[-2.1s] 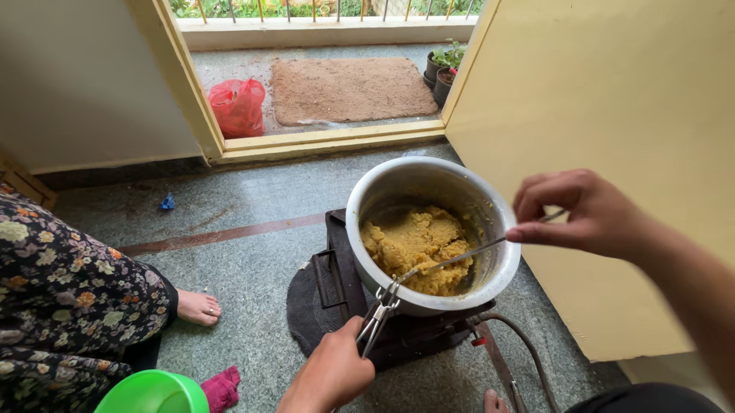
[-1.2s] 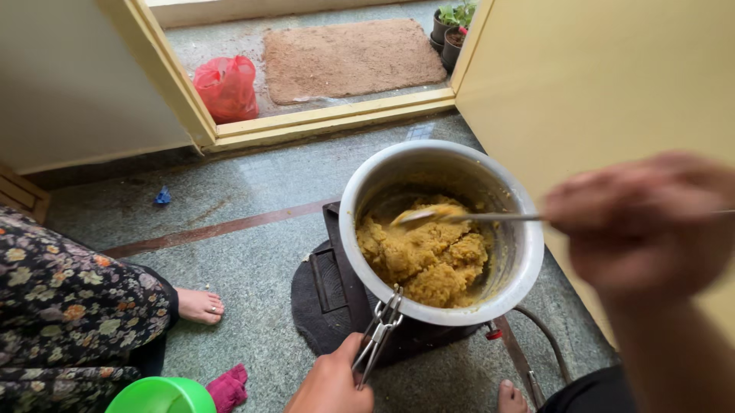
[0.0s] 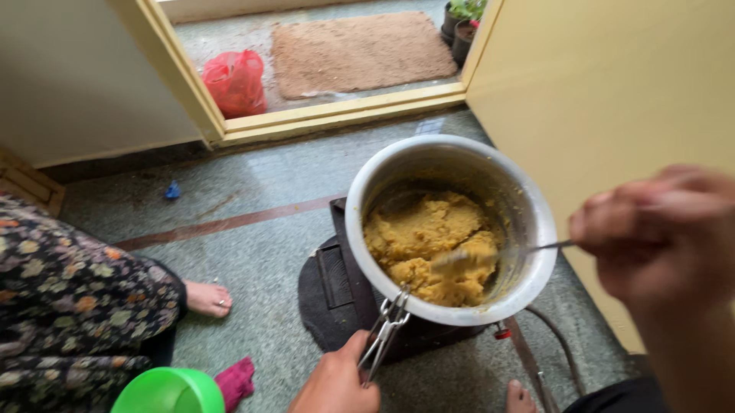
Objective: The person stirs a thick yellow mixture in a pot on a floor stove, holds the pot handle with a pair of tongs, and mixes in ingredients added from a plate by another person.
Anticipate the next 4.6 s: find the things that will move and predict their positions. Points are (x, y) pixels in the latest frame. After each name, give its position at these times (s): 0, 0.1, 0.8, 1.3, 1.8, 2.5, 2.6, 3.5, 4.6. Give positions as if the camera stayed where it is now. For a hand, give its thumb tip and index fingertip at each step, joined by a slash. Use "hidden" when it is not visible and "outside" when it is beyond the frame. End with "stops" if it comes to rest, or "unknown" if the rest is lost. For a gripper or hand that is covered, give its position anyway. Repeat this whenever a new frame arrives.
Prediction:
long metal slotted spoon: (546, 247) (529, 229) (468, 219) (533, 208) (589, 232) (528, 201) (548, 196) (458, 259) (453, 294)
right hand: (584, 205)/(589, 237) (533, 218)/(530, 240) (513, 192)/(495, 208) (635, 151)/(625, 201) (634, 190)/(598, 231) (550, 175)/(539, 198) (624, 172)/(620, 187) (514, 298)/(498, 315) (481, 378)/(502, 365)

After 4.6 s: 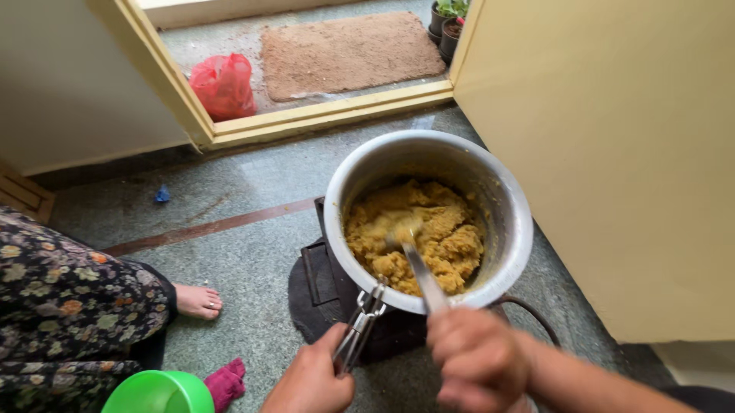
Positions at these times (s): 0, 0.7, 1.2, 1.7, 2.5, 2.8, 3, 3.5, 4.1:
long metal slotted spoon: (425, 281) (427, 272) (451, 290) (433, 271) (440, 276) (446, 249) (505, 206) (471, 234) (516, 231)
right hand: (449, 363)/(472, 350) (451, 382)/(469, 374) (490, 402)/(502, 391) (462, 377)/(480, 369) (513, 343)/(523, 345) (539, 258)/(522, 269) (682, 199)/(628, 234) (525, 184)/(532, 235) (618, 214)/(560, 239)

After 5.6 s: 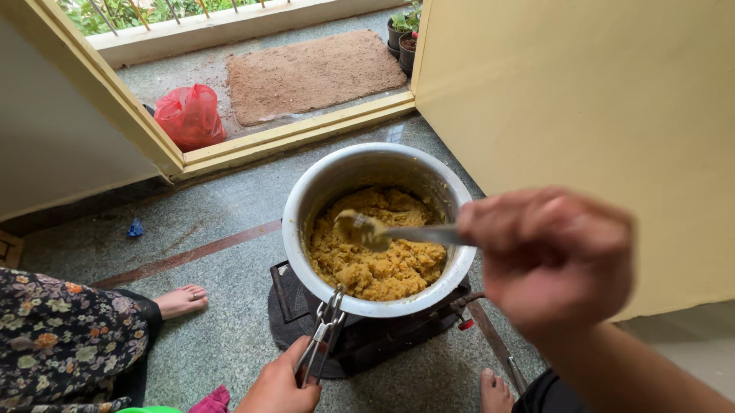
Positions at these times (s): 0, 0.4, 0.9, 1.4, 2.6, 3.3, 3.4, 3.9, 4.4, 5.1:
long metal slotted spoon: (436, 234) (444, 256) (446, 233) (445, 226) (408, 246) (529, 278) (521, 282) (516, 236) (434, 264) (476, 231)
right hand: (538, 215)/(496, 253) (547, 235)/(530, 282) (524, 198)/(500, 208) (487, 189)/(479, 225) (498, 210)/(452, 230) (667, 257)/(645, 305) (643, 256)/(632, 302) (675, 223)/(653, 274) (545, 257)/(532, 287) (572, 201)/(550, 232)

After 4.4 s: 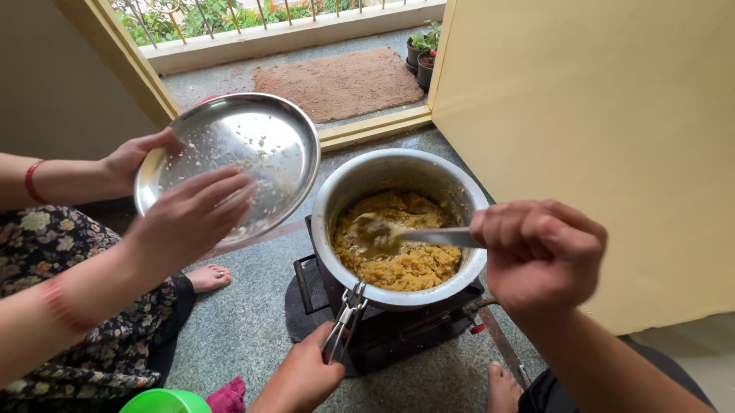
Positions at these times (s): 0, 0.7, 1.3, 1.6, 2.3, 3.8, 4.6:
long metal slotted spoon: (448, 236) (485, 215) (477, 203) (453, 199) (501, 216) (470, 253) (435, 273)
left hand: (332, 365)/(340, 336) (329, 366)/(337, 338) (331, 362)/(341, 334) (326, 366)/(336, 338) (329, 365)/(338, 335) (321, 369)/(332, 348) (322, 369)/(333, 345)
right hand: (543, 227)/(533, 256) (569, 187)/(550, 215) (522, 120)/(506, 155) (448, 132)/(444, 162) (517, 215)/(561, 208) (505, 302)/(504, 302) (492, 279)/(477, 283)

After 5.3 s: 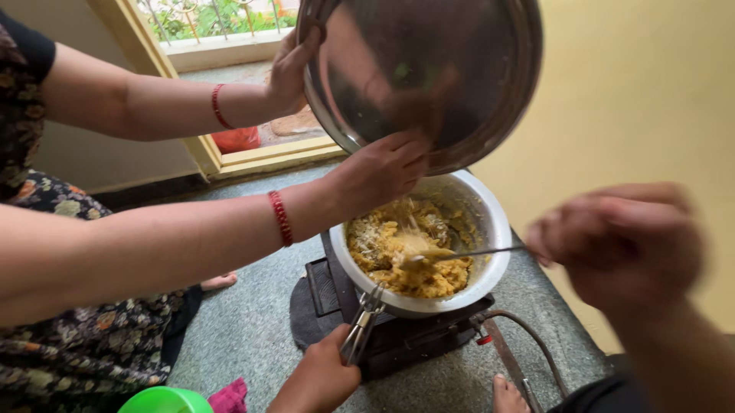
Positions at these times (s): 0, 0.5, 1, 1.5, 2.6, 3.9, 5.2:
long metal slotted spoon: (503, 250) (493, 241) (458, 264) (461, 190) (451, 253) (470, 241) (464, 220)
steel tongs: (364, 322) (368, 324) (370, 316) (374, 309) (371, 314) (359, 319) (360, 316)
left hand: (345, 369)/(350, 332) (350, 368)/(355, 334) (350, 356)/(357, 333) (352, 353)/(361, 327) (355, 349)/(363, 321) (345, 352)/(355, 329) (345, 354)/(355, 329)
right hand: (622, 213)/(618, 257) (571, 246)/(578, 271) (493, 266)/(497, 284) (520, 189)/(530, 182) (485, 252)/(501, 270) (503, 223)/(514, 257) (523, 186)/(497, 212)

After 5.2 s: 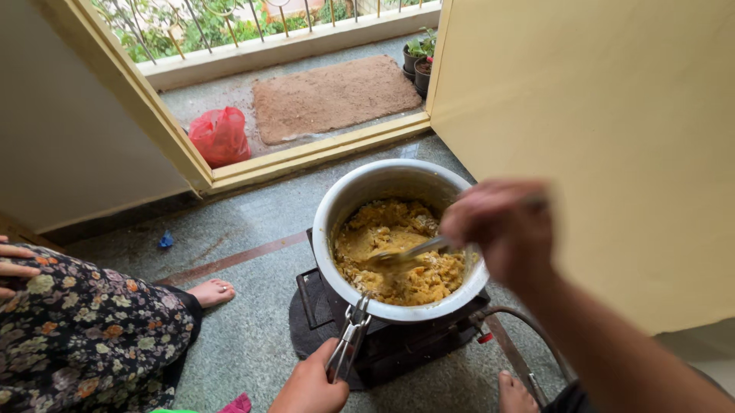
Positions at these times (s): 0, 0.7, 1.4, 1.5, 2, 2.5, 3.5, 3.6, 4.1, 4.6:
long metal slotted spoon: (434, 243) (463, 243) (478, 229) (460, 244) (473, 178) (385, 231) (516, 244) (505, 225) (492, 217) (471, 213)
right hand: (494, 203)/(471, 230) (487, 218)/(478, 236) (534, 219)/(526, 241) (498, 227)/(497, 252) (535, 139)/(523, 164) (405, 226)/(423, 247) (619, 233)/(605, 254) (609, 224)/(600, 240) (568, 196)/(564, 223) (540, 185)/(534, 219)

